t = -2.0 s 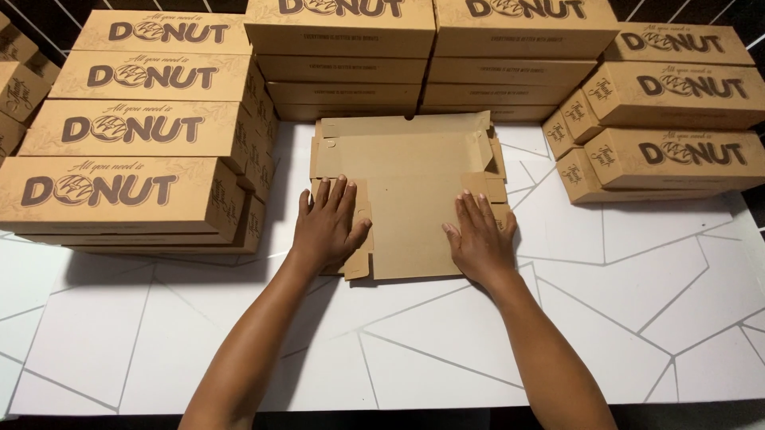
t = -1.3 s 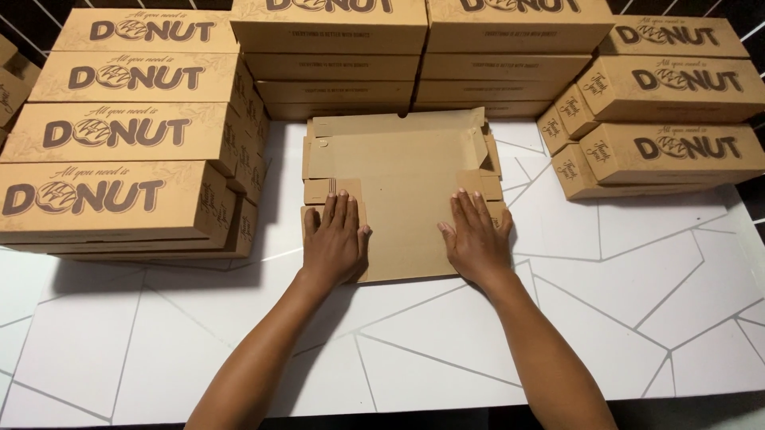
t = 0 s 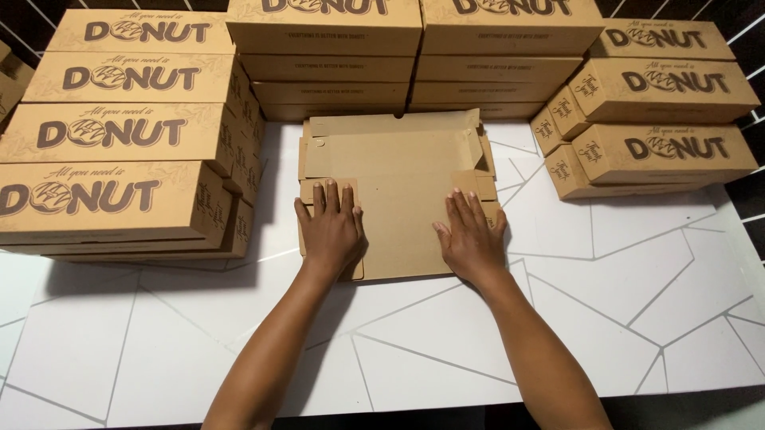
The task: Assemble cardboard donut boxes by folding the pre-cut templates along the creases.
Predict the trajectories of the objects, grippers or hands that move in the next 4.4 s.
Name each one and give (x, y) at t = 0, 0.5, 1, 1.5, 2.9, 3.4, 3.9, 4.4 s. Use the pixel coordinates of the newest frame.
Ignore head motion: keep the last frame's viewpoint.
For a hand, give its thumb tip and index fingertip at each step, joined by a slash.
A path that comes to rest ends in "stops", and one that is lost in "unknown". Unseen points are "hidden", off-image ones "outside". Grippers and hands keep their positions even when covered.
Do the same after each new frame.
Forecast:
left hand: (356, 206)/(347, 188) (356, 211)/(341, 192) (363, 203)/(335, 177) (352, 164)/(333, 149) (346, 157)/(343, 159) (347, 163)/(346, 157) (346, 164)/(348, 149) (346, 167)/(346, 146)

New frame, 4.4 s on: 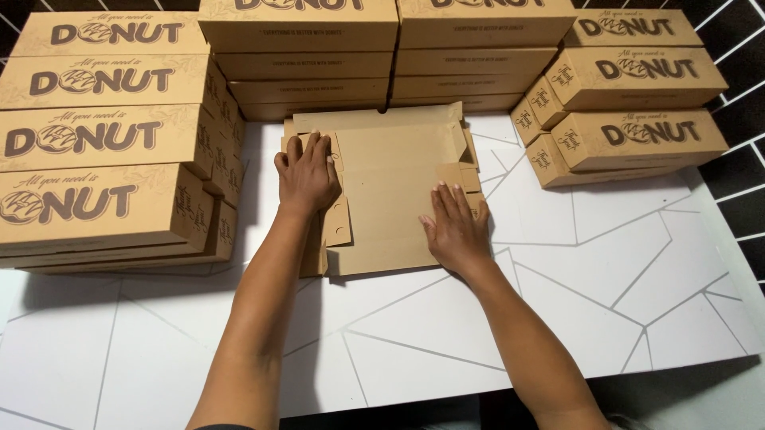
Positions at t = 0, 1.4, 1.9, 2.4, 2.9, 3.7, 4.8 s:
left hand: (328, 162)/(327, 142) (329, 159)/(328, 155) (327, 161)/(327, 158) (328, 156)/(320, 143) (330, 156)/(321, 133) (333, 151)/(325, 129) (336, 150)/(328, 139)

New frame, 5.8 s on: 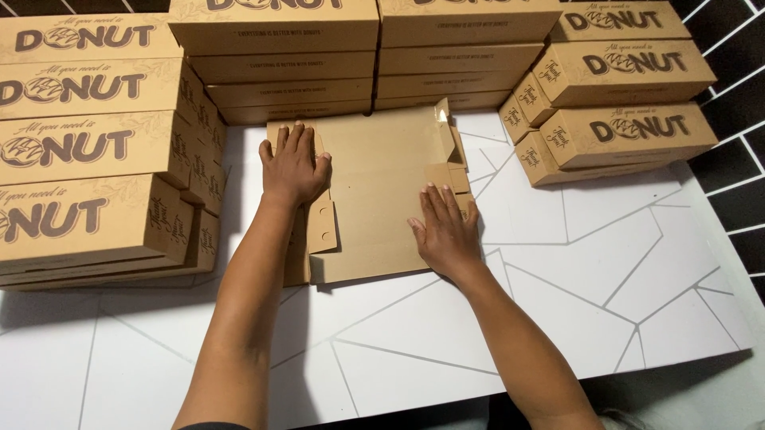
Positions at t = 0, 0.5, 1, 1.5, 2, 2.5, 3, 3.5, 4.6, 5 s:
left hand: (325, 156)/(310, 133) (326, 157)/(311, 133) (326, 156)/(310, 133) (326, 155)/(314, 132) (318, 158)/(316, 141) (323, 204)/(326, 183) (318, 216)/(324, 200) (367, 273)/(365, 252) (321, 270)/(315, 257) (319, 255)/(311, 249)
right hand: (411, 219)/(423, 195) (411, 218)/(423, 194) (411, 218)/(423, 194) (411, 217)/(423, 193) (411, 218)/(423, 194) (411, 217)/(423, 194) (410, 217)/(421, 193) (410, 217)/(421, 194) (477, 249)/(450, 225) (480, 251)/(479, 236)

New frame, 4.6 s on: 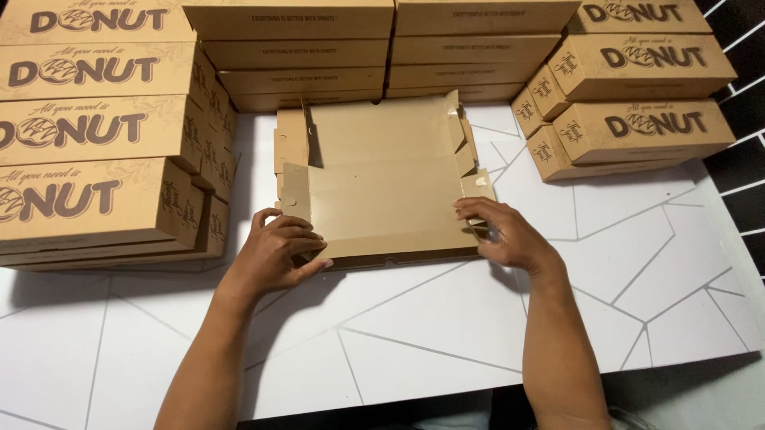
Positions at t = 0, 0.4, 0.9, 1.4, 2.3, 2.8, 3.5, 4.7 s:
left hand: (328, 262)/(322, 249) (326, 247)/(318, 241) (315, 221)/(311, 204) (369, 248)/(372, 230) (371, 248)/(376, 232) (329, 239)/(332, 229) (323, 232)/(327, 225) (303, 255)/(306, 212)
right hand: (485, 245)/(458, 221) (488, 247)/(487, 232) (467, 216)/(471, 194) (422, 239)/(417, 228) (400, 240)/(396, 232) (458, 228)/(454, 230) (459, 222)/(455, 223) (466, 232)/(462, 208)

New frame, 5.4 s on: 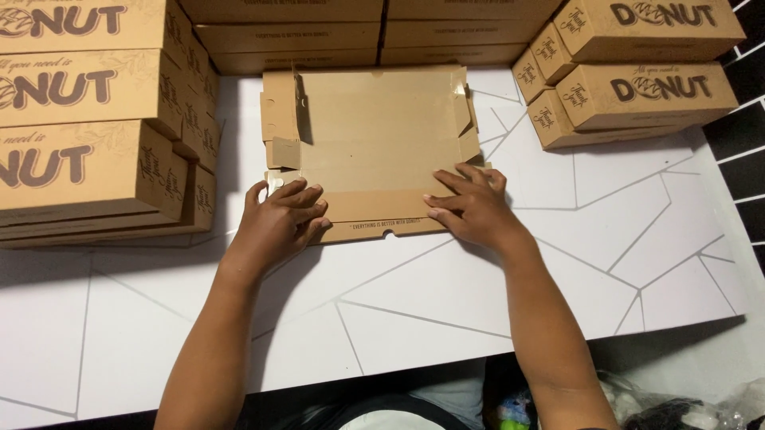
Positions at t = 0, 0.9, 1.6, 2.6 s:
left hand: (326, 223)/(329, 213) (317, 225)/(314, 185) (343, 233)/(338, 219) (345, 233)/(342, 207)
right hand: (431, 213)/(426, 204) (479, 214)/(465, 169) (440, 221)/(434, 210) (429, 230)/(421, 208)

